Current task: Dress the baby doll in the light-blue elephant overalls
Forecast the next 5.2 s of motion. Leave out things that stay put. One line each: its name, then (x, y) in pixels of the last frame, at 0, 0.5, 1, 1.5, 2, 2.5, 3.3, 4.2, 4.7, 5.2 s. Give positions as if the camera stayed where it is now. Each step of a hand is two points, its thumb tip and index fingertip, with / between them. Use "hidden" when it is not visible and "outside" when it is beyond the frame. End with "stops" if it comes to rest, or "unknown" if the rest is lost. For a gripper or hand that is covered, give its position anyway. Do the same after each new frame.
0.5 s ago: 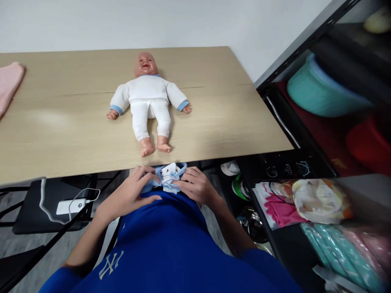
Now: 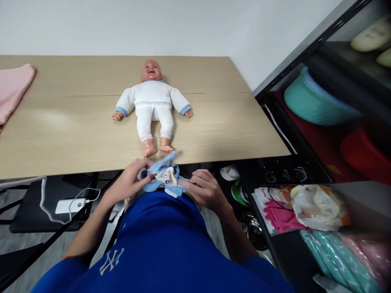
light-blue elephant overalls: (164, 177) (162, 178) (160, 183) (158, 184) (162, 182) (160, 177) (155, 157) (153, 153) (150, 150) (150, 144)
left hand: (156, 173)/(157, 171) (154, 179)/(144, 173) (156, 174)/(151, 170) (149, 177)/(152, 172) (143, 180)/(149, 173) (138, 177)/(148, 179) (143, 151)/(140, 151) (143, 149)/(139, 142) (143, 146)/(138, 139) (140, 141)/(140, 133)
right hand: (185, 185)/(175, 183) (164, 196)/(161, 178) (163, 175)/(155, 159) (165, 171)/(157, 167) (163, 165)/(156, 158) (161, 165)/(150, 158) (156, 148)/(155, 144) (156, 151)/(150, 135) (158, 151)/(149, 132) (154, 147)/(152, 132)

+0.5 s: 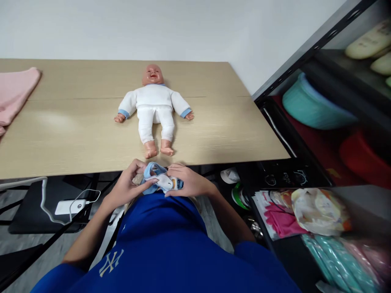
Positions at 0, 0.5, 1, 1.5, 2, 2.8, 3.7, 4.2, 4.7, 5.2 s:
light-blue elephant overalls: (162, 179) (161, 183) (159, 184) (163, 183) (161, 177) (156, 158) (154, 155) (152, 151) (152, 145) (152, 135)
left hand: (155, 180)/(145, 174) (157, 175)/(152, 171) (150, 177)/(153, 173) (144, 181)/(150, 174) (140, 177)/(149, 180) (144, 152)/(141, 153) (144, 151)/(140, 144) (144, 147)/(139, 140) (142, 143)/(142, 135) (144, 141)/(143, 138)
right hand: (164, 197)/(161, 179) (164, 176)/(156, 161) (166, 172)/(158, 168) (164, 166)/(157, 160) (162, 166)/(151, 159) (157, 149)/(156, 145) (157, 152)/(151, 137) (158, 152)/(150, 133) (154, 148)/(153, 133) (156, 141)/(154, 132)

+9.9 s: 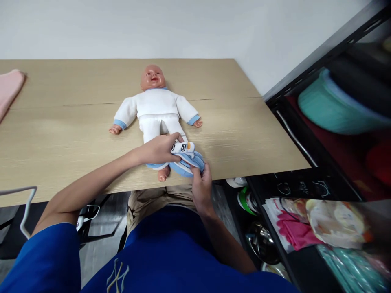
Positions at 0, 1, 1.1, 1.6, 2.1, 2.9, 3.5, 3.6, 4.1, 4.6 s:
light-blue elephant overalls: (183, 160) (180, 154) (180, 153) (182, 152) (179, 147) (171, 143) (168, 140) (165, 137) (164, 135) (163, 134)
left hand: (178, 158)/(181, 143) (173, 159)/(175, 142) (173, 159)/(175, 142) (174, 163)/(177, 142) (178, 154)/(179, 145) (153, 146)/(149, 143) (150, 125)/(143, 128) (148, 117)/(140, 121) (145, 119)/(141, 122) (145, 121)/(139, 123)
right hand: (192, 163)/(193, 160) (191, 159)/(193, 151) (192, 159)/(192, 152) (189, 154)/(190, 147) (192, 151)/(196, 149) (186, 121)/(186, 125) (181, 117)/(183, 121) (178, 115)/(181, 119) (179, 116)/(178, 117) (177, 120)/(179, 123)

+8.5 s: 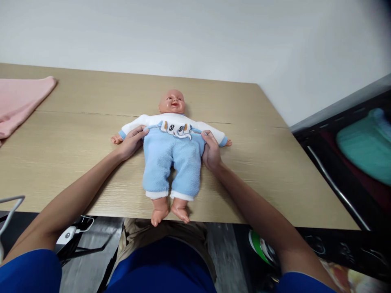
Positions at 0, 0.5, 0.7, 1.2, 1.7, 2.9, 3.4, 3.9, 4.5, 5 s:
left hand: (150, 130)/(146, 135) (147, 127)/(145, 132) (146, 128)/(145, 131) (145, 128)/(145, 132) (143, 140)/(141, 138) unknown
right hand: (201, 132)/(202, 137) (201, 134)/(204, 134) (173, 116)/(172, 114) (140, 132)/(134, 125) (148, 118)/(144, 110) (159, 111)/(165, 110) (165, 109)/(169, 109) (167, 110)/(170, 109) (175, 120)/(180, 119) (205, 138)/(209, 132)

